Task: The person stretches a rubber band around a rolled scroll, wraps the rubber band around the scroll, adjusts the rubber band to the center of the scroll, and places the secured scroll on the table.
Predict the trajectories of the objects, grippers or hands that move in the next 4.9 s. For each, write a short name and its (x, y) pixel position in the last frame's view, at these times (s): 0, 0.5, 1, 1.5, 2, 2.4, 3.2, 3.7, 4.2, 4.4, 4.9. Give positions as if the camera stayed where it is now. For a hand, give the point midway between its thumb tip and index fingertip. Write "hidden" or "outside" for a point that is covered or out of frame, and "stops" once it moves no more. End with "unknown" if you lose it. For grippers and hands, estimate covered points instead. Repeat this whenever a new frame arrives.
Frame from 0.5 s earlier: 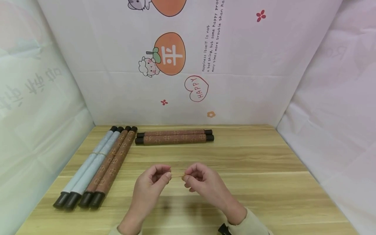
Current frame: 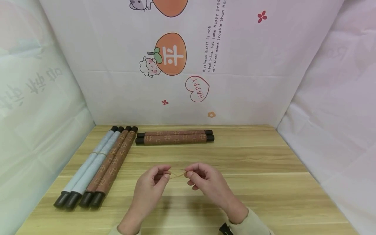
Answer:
thin yellow rubber band: (177, 175) (177, 176) (186, 180) (182, 180) (189, 189) (191, 174) (188, 187) stops
left hand: (174, 171) (171, 165) (187, 175) (186, 177) (194, 179) (185, 168) (172, 142) (171, 139) stops
right hand: (190, 172) (188, 184) (178, 179) (191, 176) (189, 173) (188, 174) (182, 190) (182, 192) stops

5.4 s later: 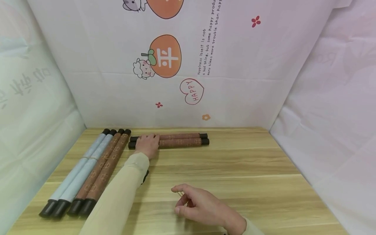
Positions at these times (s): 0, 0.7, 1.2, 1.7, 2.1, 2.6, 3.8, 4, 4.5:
brown patterned rolled scroll: (169, 141) (169, 142) (169, 143) (170, 147) (170, 149) (171, 151) stops
left hand: (162, 140) (161, 140) (163, 143) (163, 145) (163, 147) (163, 150) (180, 151) (182, 151) (184, 154)

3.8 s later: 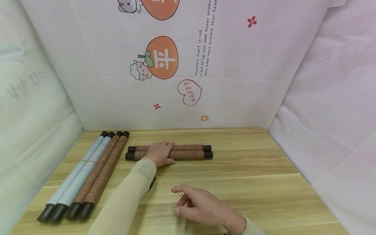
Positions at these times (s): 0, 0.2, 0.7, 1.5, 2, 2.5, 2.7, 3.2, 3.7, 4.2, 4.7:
brown patterned rolled scroll: (169, 153) (170, 153) (169, 154) (168, 155) (168, 154) (166, 155) (164, 157) (160, 161) (159, 166) (163, 169) (164, 171)
thin yellow rubber band: (181, 195) (181, 195) (180, 195) (183, 191) (185, 188) (188, 183) (194, 176) (214, 161) (217, 161) (209, 166) (208, 169)
left hand: (179, 153) (181, 152) (183, 155) (184, 154) (185, 150) (183, 151) (181, 153) (179, 159) (177, 165) (182, 170) (186, 170)
right hand: (176, 201) (176, 200) (175, 200) (178, 196) (179, 191) (184, 184) (192, 173) (215, 158) (217, 159) (208, 166) (209, 170)

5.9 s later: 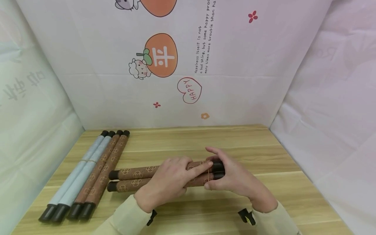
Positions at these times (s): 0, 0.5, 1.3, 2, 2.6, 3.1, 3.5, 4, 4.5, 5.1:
brown patterned rolled scroll: (167, 176) (167, 176) (161, 175) (162, 173) (155, 170) (151, 170) (149, 170) (146, 166) (152, 166) (164, 173)
thin yellow rubber band: (209, 174) (205, 170) (199, 164) (197, 165) (196, 166) (195, 169) (198, 176) (176, 138) (179, 146) (192, 169)
left hand: (202, 174) (196, 172) (191, 163) (195, 164) (188, 157) (186, 157) (182, 153) (176, 145) (181, 151) (191, 169)
right hand: (209, 165) (212, 161) (206, 176) (204, 187) (211, 202) (213, 205) (227, 218) (237, 207) (239, 184) (227, 169)

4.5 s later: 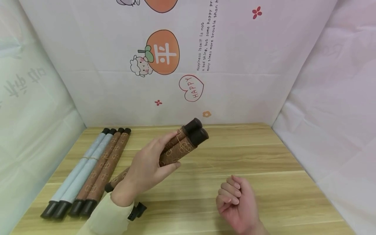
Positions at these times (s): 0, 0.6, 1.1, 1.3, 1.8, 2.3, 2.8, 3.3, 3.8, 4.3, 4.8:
brown patterned rolled scroll: (153, 164) (165, 171) (161, 174) (158, 176) (154, 177) (154, 177) (153, 179) (152, 181) (153, 181) (149, 183) (149, 185)
thin yellow rubber band: (180, 144) (193, 167) (194, 174) (196, 175) (206, 173) (203, 174) (202, 175) (199, 173) (197, 173) (193, 172) (192, 174)
left hand: (182, 149) (193, 167) (192, 176) (192, 179) (193, 178) (197, 176) (199, 176) (198, 176) (193, 175) (188, 175) (188, 178)
right hand: (240, 184) (229, 168) (227, 156) (222, 159) (208, 167) (205, 170) (205, 169) (206, 166) (207, 170) (206, 173) (204, 175)

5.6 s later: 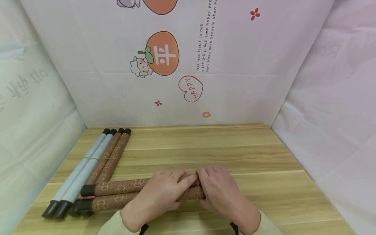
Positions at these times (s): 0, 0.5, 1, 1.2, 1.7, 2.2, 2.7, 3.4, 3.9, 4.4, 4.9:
brown patterned rolled scroll: (150, 193) (152, 193) (156, 196) (157, 196) (160, 195) (169, 189) (173, 187) (173, 189) (173, 189) (175, 190) (177, 193)
thin yellow rubber band: (198, 187) (199, 188) hidden hidden hidden (207, 186) (209, 182) (209, 183) hidden hidden hidden
left hand: (192, 189) (191, 188) (196, 189) (198, 189) (194, 189) (175, 188) (159, 187) (160, 189) (162, 191) (165, 192) (169, 194)
right hand: (204, 187) (200, 189) (191, 196) (190, 197) (202, 189) (206, 185) (212, 183) (212, 186) (208, 188) (202, 189) (193, 193)

